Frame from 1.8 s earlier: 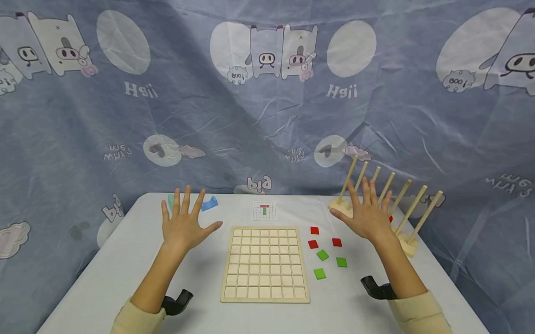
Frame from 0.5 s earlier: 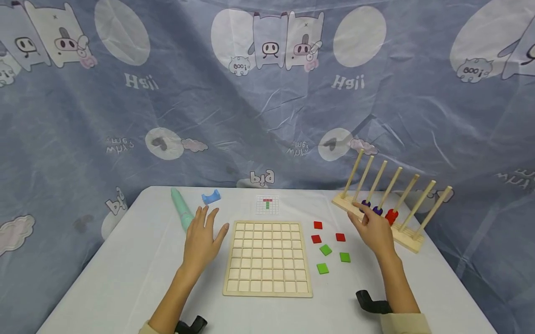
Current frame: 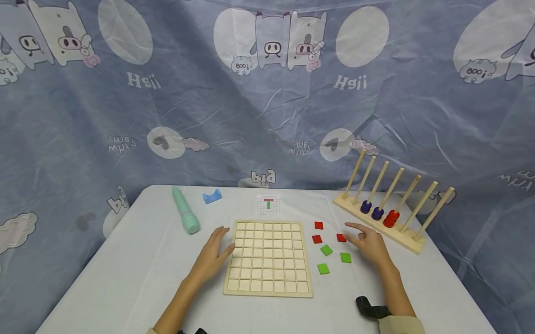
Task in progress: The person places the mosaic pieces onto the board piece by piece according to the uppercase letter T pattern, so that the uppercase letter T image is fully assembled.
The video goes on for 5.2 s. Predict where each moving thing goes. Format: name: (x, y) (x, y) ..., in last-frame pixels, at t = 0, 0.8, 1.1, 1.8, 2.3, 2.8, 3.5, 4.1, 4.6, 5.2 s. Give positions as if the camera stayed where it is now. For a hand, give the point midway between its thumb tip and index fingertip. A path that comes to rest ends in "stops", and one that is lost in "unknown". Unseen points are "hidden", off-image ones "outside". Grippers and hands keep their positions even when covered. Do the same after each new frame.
red square tile: (341, 238) (341, 238) (341, 237) (339, 235) (310, 234) (282, 234) (277, 234) stops
left hand: (237, 237) (239, 249) (240, 250) unknown
right hand: (351, 230) (349, 238) (349, 239) (347, 237) (317, 236) (289, 234) (284, 235) (284, 235) (285, 235) (310, 238)

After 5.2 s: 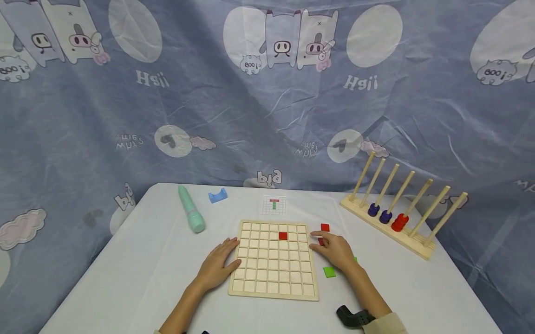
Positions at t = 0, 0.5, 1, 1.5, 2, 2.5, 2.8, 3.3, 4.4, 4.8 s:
red square tile: (323, 241) (323, 241) (323, 242) (323, 241) (323, 241) (323, 240) (321, 240) (306, 243) (273, 234) (273, 233)
right hand: (316, 240) (328, 242) (329, 242) (329, 242) (330, 243) (330, 243) (327, 242) (312, 245) (280, 234) (279, 234)

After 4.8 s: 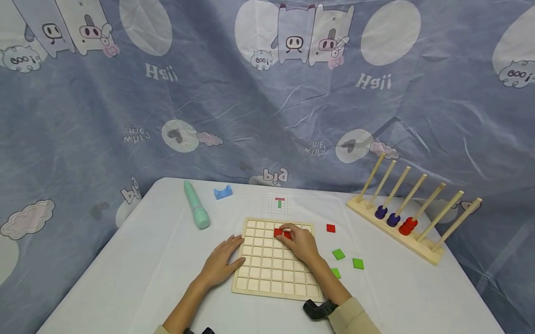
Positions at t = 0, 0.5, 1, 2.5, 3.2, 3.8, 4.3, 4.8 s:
red square tile: (331, 228) (331, 228) (331, 228) (331, 228) (331, 228) (331, 227) (331, 229) (318, 232)
right hand: (284, 233) (285, 235) (285, 235) (334, 227) (337, 227) (338, 229) (337, 230) (324, 233)

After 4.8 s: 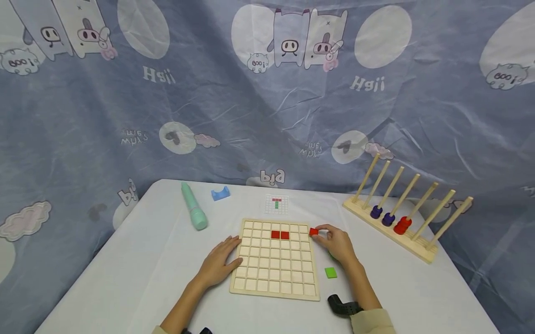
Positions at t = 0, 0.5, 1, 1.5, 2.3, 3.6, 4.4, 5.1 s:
red square tile: (314, 232) (289, 238) (273, 234) (266, 233) stops
right hand: (320, 233) (296, 239) (279, 234) (273, 233) (273, 234) (331, 251) (340, 253) (341, 255)

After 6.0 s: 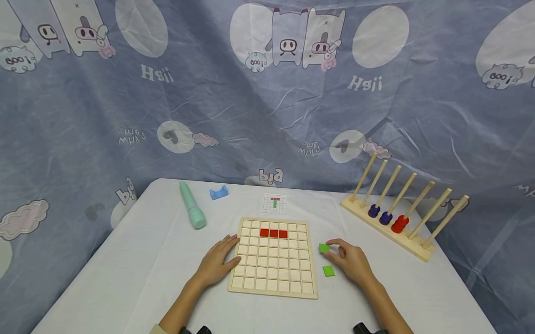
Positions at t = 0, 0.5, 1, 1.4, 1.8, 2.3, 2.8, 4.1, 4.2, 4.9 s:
green square tile: (324, 249) (293, 244) (277, 241) stops
right hand: (331, 250) (300, 246) (283, 242) (281, 242) (280, 243) (285, 245) (328, 256) (361, 263) stops

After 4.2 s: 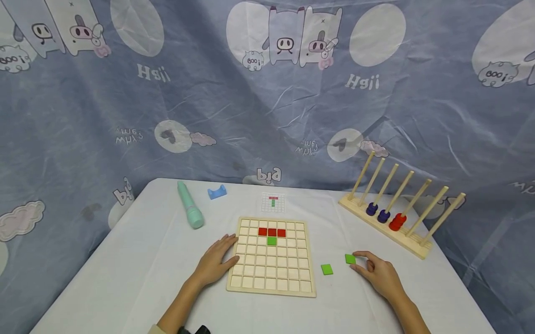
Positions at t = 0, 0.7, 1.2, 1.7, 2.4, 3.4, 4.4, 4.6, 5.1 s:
green square tile: (350, 259) (350, 260) (340, 258) (306, 253) (274, 249) stops
right hand: (359, 261) (359, 262) (349, 260) (315, 255) (282, 251) (279, 250) (292, 256) (303, 260) (332, 268)

